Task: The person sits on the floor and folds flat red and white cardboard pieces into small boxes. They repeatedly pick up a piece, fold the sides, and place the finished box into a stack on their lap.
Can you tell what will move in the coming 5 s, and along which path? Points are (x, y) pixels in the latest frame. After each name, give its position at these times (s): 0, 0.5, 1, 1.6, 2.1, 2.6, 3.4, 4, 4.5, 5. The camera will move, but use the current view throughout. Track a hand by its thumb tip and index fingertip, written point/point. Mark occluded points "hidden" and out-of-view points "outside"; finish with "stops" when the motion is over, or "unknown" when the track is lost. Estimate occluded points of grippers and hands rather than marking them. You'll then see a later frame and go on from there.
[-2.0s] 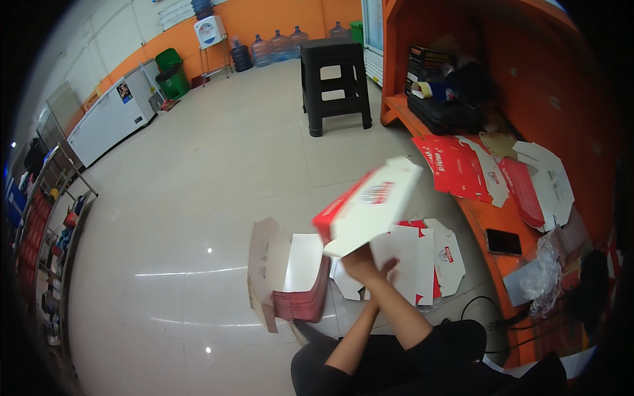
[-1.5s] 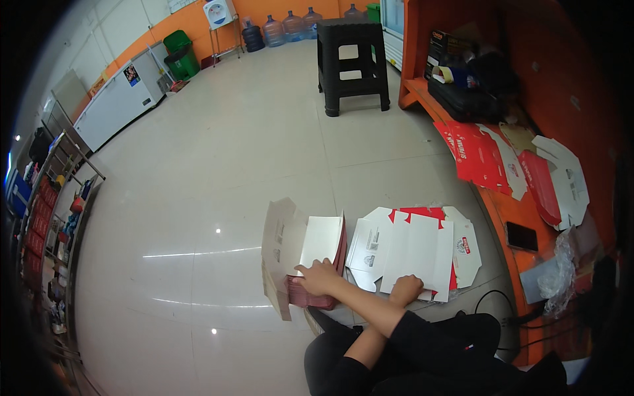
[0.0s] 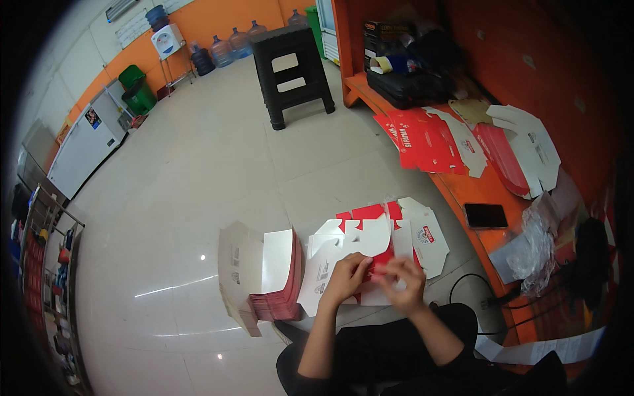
red and white cardboard box: (351, 247) (305, 204) (312, 229) (328, 208) (270, 213) (262, 266) stops
red and white cardboard box: hidden (372, 262) (372, 262) (372, 262) (372, 262) (338, 259) (377, 241) (364, 237) (362, 238) (350, 246)
left hand: (369, 263)/(368, 264) (284, 251)/(285, 240) (315, 246)/(307, 235) (344, 250)/(341, 241) (382, 289)/(382, 266) (374, 270)/(367, 262) (373, 272)/(374, 274) (369, 273)/(366, 276) (370, 275)/(366, 278) (339, 245)/(359, 241)
right hand: (380, 276)/(380, 270) (348, 280)/(327, 287) (363, 254)/(362, 255) (359, 245)/(357, 245) (268, 256)/(261, 251) (330, 298)/(314, 260) (401, 255)/(407, 251) (392, 263)/(397, 262) (389, 269)/(392, 266) (371, 329)/(341, 347)

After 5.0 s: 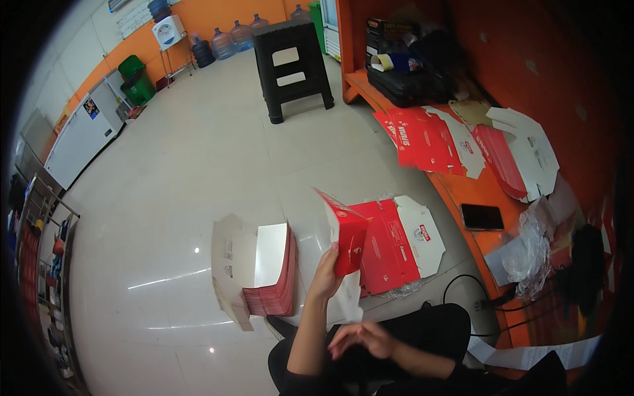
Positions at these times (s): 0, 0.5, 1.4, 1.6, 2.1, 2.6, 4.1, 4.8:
red and white cardboard box: (343, 243) (316, 234) (325, 218) (324, 228) (325, 212) (256, 259) stops
bundle of flat cardboard box blanks: (390, 246) (390, 246) (390, 246) (390, 246) (390, 246) (390, 246) (391, 244) (384, 214)
left hand: (331, 241)/(352, 239) (313, 245)/(315, 244) (337, 249)/(339, 247) (329, 246)/(332, 243) (335, 250)/(335, 239) (378, 297)/(377, 267) (343, 262)/(334, 264) (315, 241)/(310, 235)
right hand: (363, 327)/(332, 345) (370, 253)/(371, 246) (344, 249)/(353, 234) (361, 246)/(357, 236) (301, 228)/(306, 219) (255, 293)/(259, 286) (427, 238)/(433, 241) (433, 214)/(428, 204)

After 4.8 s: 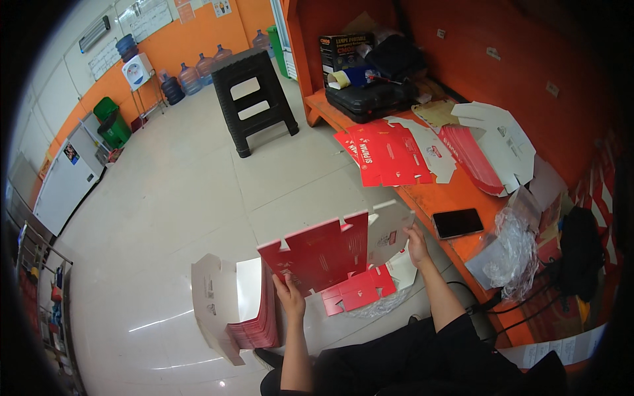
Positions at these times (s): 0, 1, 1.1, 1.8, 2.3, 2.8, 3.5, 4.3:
bundle of flat cardboard box blanks: (335, 249) (326, 267) (326, 267) (344, 268) (346, 270) (351, 283) (358, 295) (338, 298)
left hand: (287, 274)/(283, 268) (282, 279)/(277, 271) (283, 278)/(279, 270) (305, 311)/(308, 299) (340, 312)/(339, 299) (348, 338)/(336, 322) (351, 331)/(331, 319) (317, 303)/(317, 296)
right hand: (406, 228)/(400, 219) (363, 248)/(355, 225) (362, 246)/(351, 228) (368, 287)/(367, 283) (367, 295)/(367, 287) (362, 295)/(360, 288) (364, 306)/(362, 300) (393, 275)/(397, 256)

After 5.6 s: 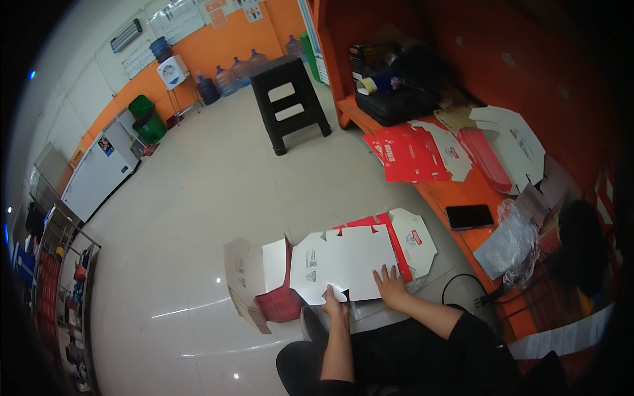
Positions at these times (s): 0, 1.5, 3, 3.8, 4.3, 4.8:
bundle of flat cardboard box blanks: (345, 263) (351, 268) (357, 261) (361, 257) stops
left hand: (329, 285)/(325, 283) (367, 306)/(368, 287) (353, 298)/(353, 289) (356, 295)/(353, 290) (386, 294)/(373, 264) (389, 298)/(377, 264)
right hand: (380, 291)/(376, 274) (398, 285)/(397, 276) (385, 281)/(383, 277) (364, 289)/(364, 278) (394, 265)/(413, 255) (394, 261)/(407, 254)

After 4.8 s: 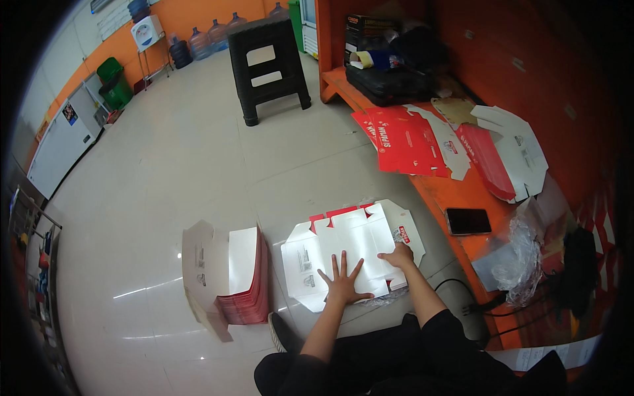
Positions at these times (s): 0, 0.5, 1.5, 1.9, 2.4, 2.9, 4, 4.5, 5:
bundle of flat cardboard box blanks: (342, 253) (328, 263) (329, 255) (316, 260) (342, 251) (332, 256) (335, 261) stops
red and white cardboard box: hidden hidden hidden hidden hidden (334, 256) (325, 259) (321, 254) (323, 252)
left hand: (371, 299)/(359, 260) (374, 298)/(359, 263) (341, 286)/(338, 256) (341, 282)/(333, 255) (344, 282)/(333, 251) (360, 301)/(358, 280) (342, 273)/(343, 277) (351, 283)/(349, 284) (315, 250)/(334, 246)
right hand: (377, 257)/(390, 249) (369, 253)/(371, 253) (351, 251)/(355, 245) (326, 260)/(332, 253) (381, 247)/(387, 232) (388, 279)/(391, 268) (369, 251)/(371, 246) (364, 266)/(363, 264) (354, 325)/(327, 327)

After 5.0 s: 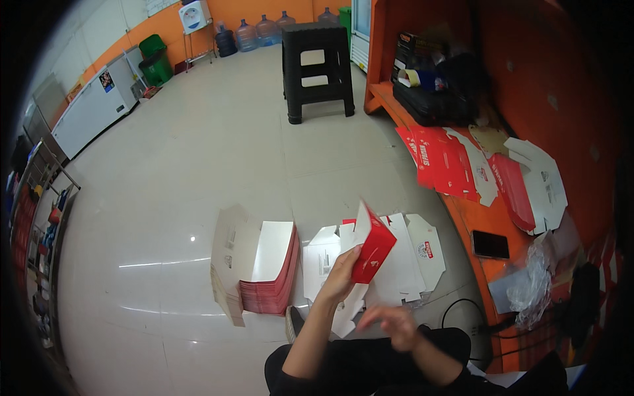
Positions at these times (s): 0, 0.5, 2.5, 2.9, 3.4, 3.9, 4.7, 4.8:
red and white cardboard box: (365, 249) (305, 203) (258, 261) stops
red and white cardboard box: (388, 267) (388, 267) (388, 267) (364, 262) (378, 261) (381, 260) (376, 249) (370, 242)
left hand: (355, 247)/(372, 247) (315, 246)/(317, 238) (379, 298)/(377, 296) (382, 293)/(378, 289) (382, 292)/(381, 296) (387, 288)/(387, 293) (361, 252)/(376, 259) (349, 247)/(368, 246)
right hand: (386, 321)/(357, 321) (383, 266)/(377, 265) (283, 301)/(277, 276) (424, 305)/(419, 283) (423, 275)/(423, 272) (410, 273)/(411, 269) (387, 314)/(364, 331) (377, 316)/(336, 344)

